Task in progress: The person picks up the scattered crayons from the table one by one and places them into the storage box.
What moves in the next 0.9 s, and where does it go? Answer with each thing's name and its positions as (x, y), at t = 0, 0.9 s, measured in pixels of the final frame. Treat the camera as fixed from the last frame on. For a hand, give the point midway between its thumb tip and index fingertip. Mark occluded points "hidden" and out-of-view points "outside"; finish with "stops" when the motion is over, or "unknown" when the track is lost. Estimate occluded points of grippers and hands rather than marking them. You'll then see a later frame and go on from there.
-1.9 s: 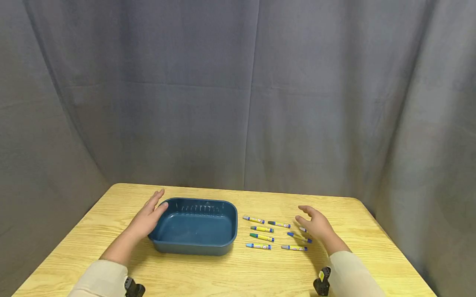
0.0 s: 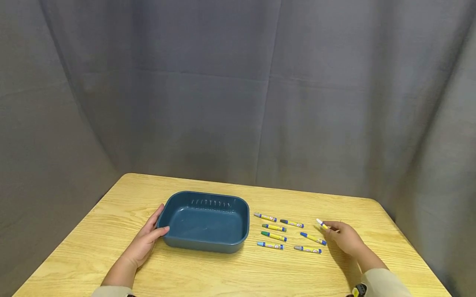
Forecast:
white crayon with yellow wrapper: (325, 227) (256, 192)
right hand: (320, 222) (257, 189)

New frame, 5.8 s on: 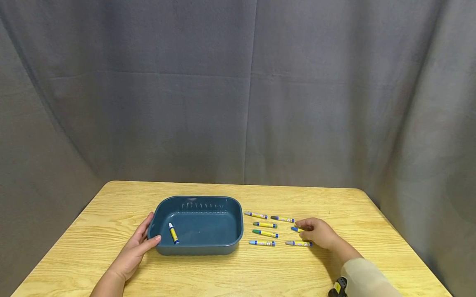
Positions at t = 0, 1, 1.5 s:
blue crayon with yellow wrapper: (302, 231) (298, 219) (274, 202)
right hand: (295, 225) (290, 210) (271, 191)

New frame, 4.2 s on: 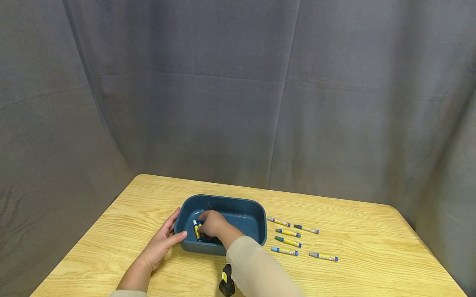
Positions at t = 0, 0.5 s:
right hand: (201, 221) (214, 210)

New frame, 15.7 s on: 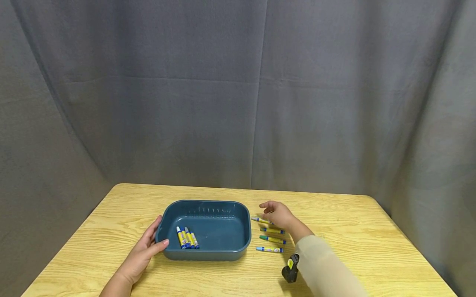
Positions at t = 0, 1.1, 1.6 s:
pale gray-blue crayon with yellow wrapper: (263, 220) (262, 218) (258, 207)
right hand: (261, 208) (259, 213) (255, 200)

